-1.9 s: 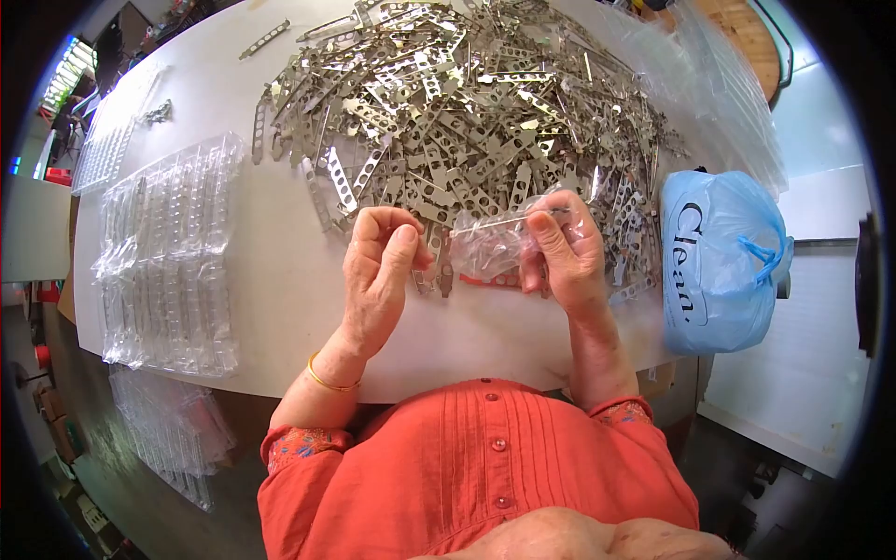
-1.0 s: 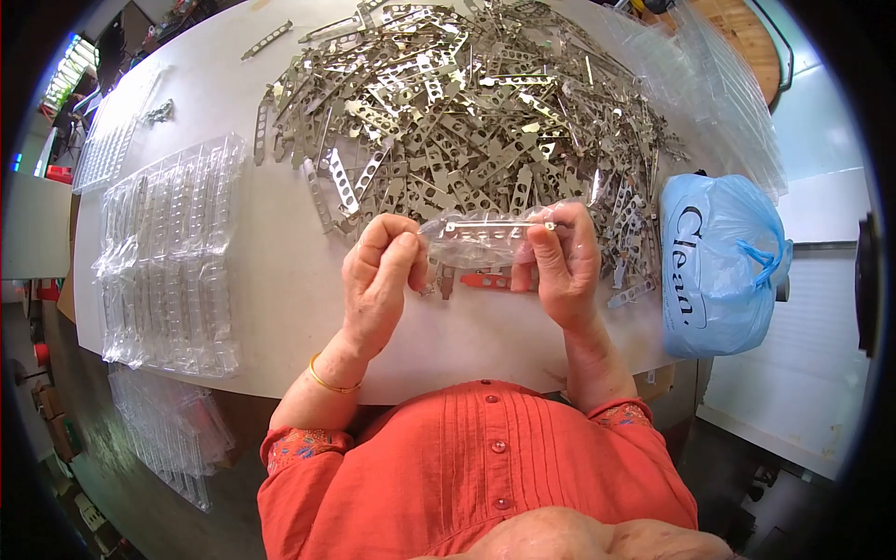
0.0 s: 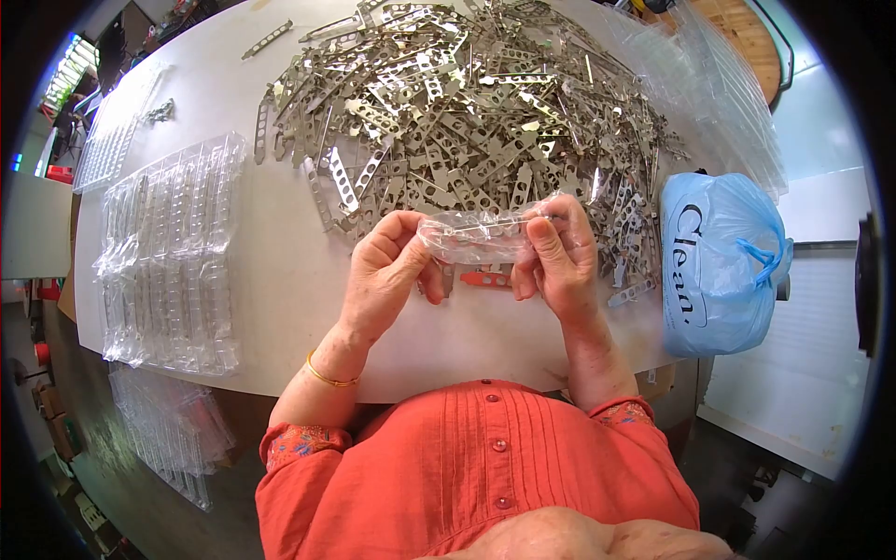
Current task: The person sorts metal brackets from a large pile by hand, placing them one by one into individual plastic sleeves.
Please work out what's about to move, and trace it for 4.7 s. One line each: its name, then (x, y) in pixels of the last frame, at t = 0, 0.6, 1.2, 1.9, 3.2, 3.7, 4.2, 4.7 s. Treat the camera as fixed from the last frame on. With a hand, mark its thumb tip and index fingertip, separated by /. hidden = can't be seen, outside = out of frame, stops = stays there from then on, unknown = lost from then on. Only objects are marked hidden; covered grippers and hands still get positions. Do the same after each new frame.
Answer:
clear plastic sleeve: (482, 235) (480, 230) (482, 227) (477, 253) (135, 256) (140, 292) stops
perforated metal bracket: (498, 224) (494, 214) (494, 216) (477, 249) (134, 255) (139, 288) stops
left hand: (428, 231)/(435, 231) (400, 218)/(402, 218) (419, 236)/(423, 236) (460, 265)/(457, 241) (141, 285)/(140, 282) (140, 308)/(139, 309) (147, 307)/(146, 307) (153, 307)/(151, 307)
right hand: (542, 222)/(537, 221) (547, 217)/(541, 214) (544, 220)/(540, 213) (504, 254)/(510, 245) (504, 292)/(489, 228) (495, 287)/(480, 233) (494, 283)/(479, 233) (492, 287)/(475, 240)

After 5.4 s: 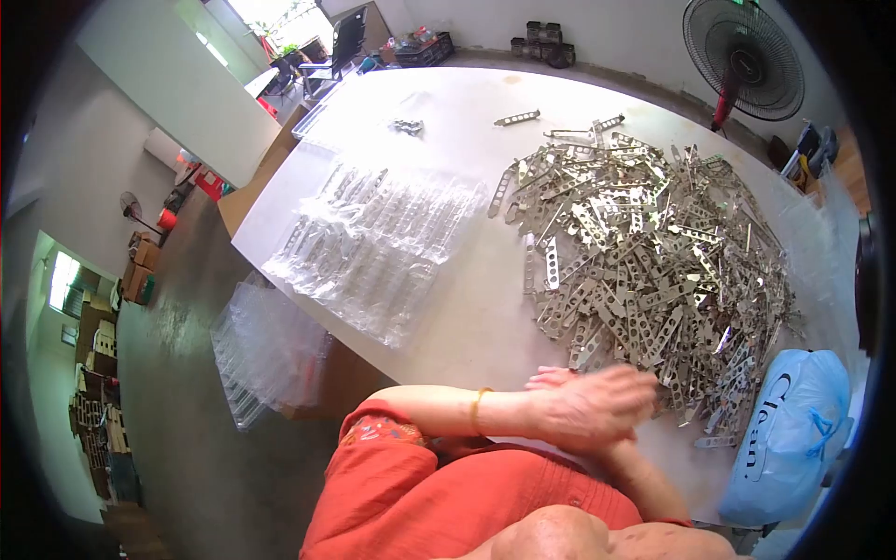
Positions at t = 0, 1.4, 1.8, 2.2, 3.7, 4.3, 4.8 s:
left hand: (619, 429)/(646, 401) (635, 475)/(650, 453) (635, 475)/(651, 453) (635, 474)/(648, 453) (626, 472)/(646, 453) (588, 288)/(590, 287) (504, 218)/(498, 219)

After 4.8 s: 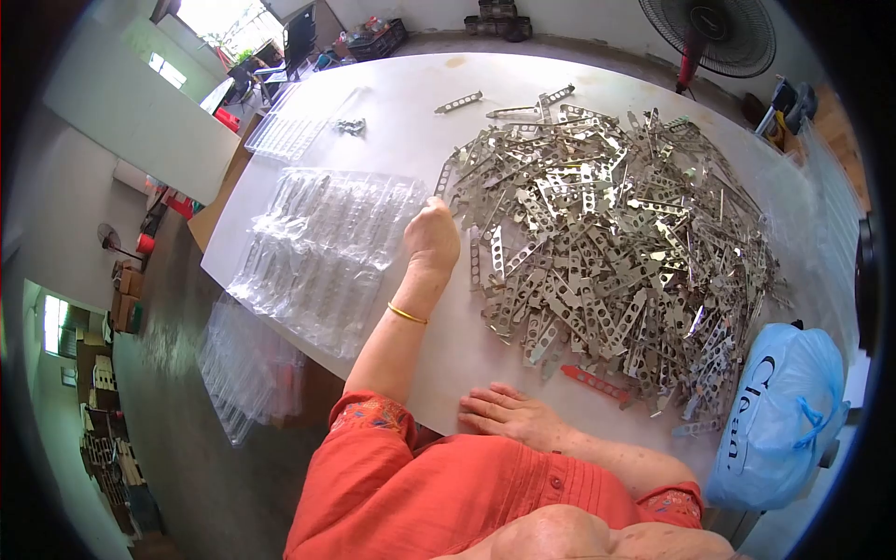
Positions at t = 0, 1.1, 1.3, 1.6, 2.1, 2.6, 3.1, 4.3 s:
perforated metal bracket: (444, 178) (486, 169) (561, 242) (590, 275) (579, 297) (578, 308) (576, 304) (556, 384)
left hand: (445, 213)/(439, 215) (470, 197)/(462, 201) (536, 255)/(542, 268) (564, 293)/(567, 307) (561, 310)/(575, 313) (563, 331)/(573, 328) (565, 324)/(572, 326) (539, 394)/(531, 402)
right hand: (489, 435)/(469, 414) (489, 435)/(469, 417) (490, 436)/(470, 415) (490, 439)/(469, 416) (489, 435)/(464, 412) (488, 429)/(470, 412) (489, 430)/(471, 415) (554, 420)/(548, 358)

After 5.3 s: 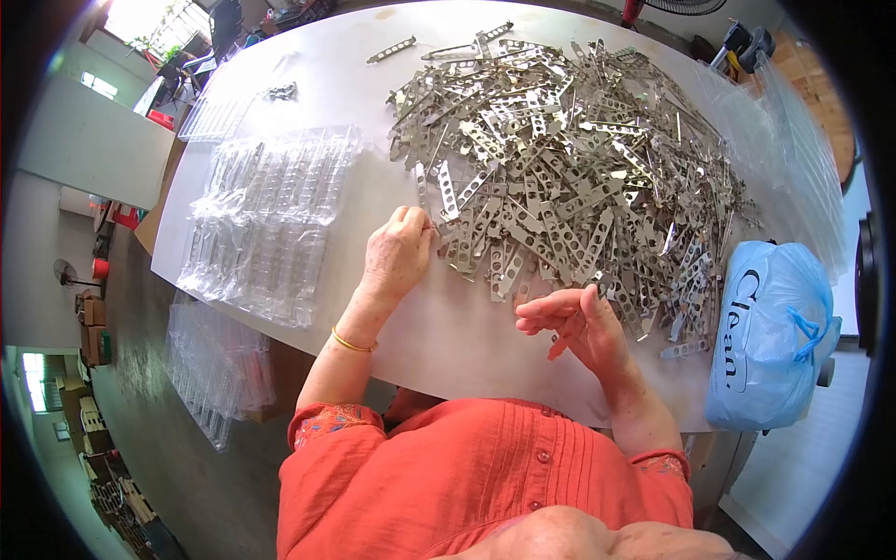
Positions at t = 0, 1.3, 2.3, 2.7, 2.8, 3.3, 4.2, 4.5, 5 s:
perforated metal bracket: (570, 330) (597, 304) (596, 298) (592, 298) (591, 298) (586, 299) (611, 297) (607, 270) (595, 280)
perforated metal bracket: (423, 196) (581, 238) (603, 264) (599, 287) (594, 288) (575, 273) (565, 273) (566, 274) (555, 248)
left hand: (432, 230)/(425, 227) (551, 301)/(570, 288) (577, 311)/(572, 296) (576, 318)/(573, 311) (576, 313)/(572, 306) (571, 288)/(568, 290) (554, 290)/(550, 291) (556, 293)/(556, 289) (549, 265)/(550, 262)
right hand: (602, 284)/(534, 307) (629, 268)/(590, 295) (612, 276)/(600, 279) (599, 288)/(582, 292) (598, 286)/(582, 291) (593, 280)/(581, 280) (656, 262)/(608, 246) (645, 269)/(613, 241) (595, 288)/(578, 257)

